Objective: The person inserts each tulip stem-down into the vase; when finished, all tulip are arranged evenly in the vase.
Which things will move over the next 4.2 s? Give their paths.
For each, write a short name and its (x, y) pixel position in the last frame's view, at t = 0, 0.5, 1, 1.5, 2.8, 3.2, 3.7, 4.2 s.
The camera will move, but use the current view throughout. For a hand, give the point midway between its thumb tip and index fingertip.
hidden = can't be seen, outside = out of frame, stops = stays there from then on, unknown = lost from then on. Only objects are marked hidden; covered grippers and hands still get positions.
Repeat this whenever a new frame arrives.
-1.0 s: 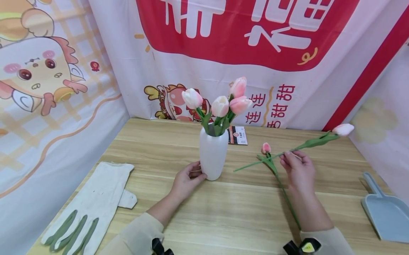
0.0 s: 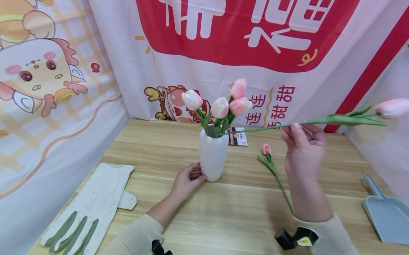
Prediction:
pale pink tulip: (320, 121) (297, 114) (252, 113) (234, 113) (231, 117) stops
right hand: (294, 121) (260, 123) (229, 129) (220, 130) (272, 158) (278, 171) (276, 181) (275, 184)

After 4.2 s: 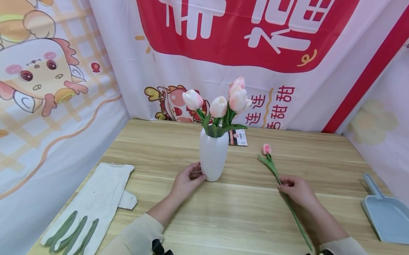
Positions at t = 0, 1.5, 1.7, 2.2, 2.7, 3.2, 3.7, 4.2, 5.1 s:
deeper pink tulip: (280, 183) (299, 150) (301, 147) (313, 128) (317, 118) (304, 106) (272, 110) (257, 113) (252, 112)
right hand: (275, 184) (287, 154) (289, 148) (298, 128) (296, 117) (273, 114) (246, 121) (234, 125) (230, 126)

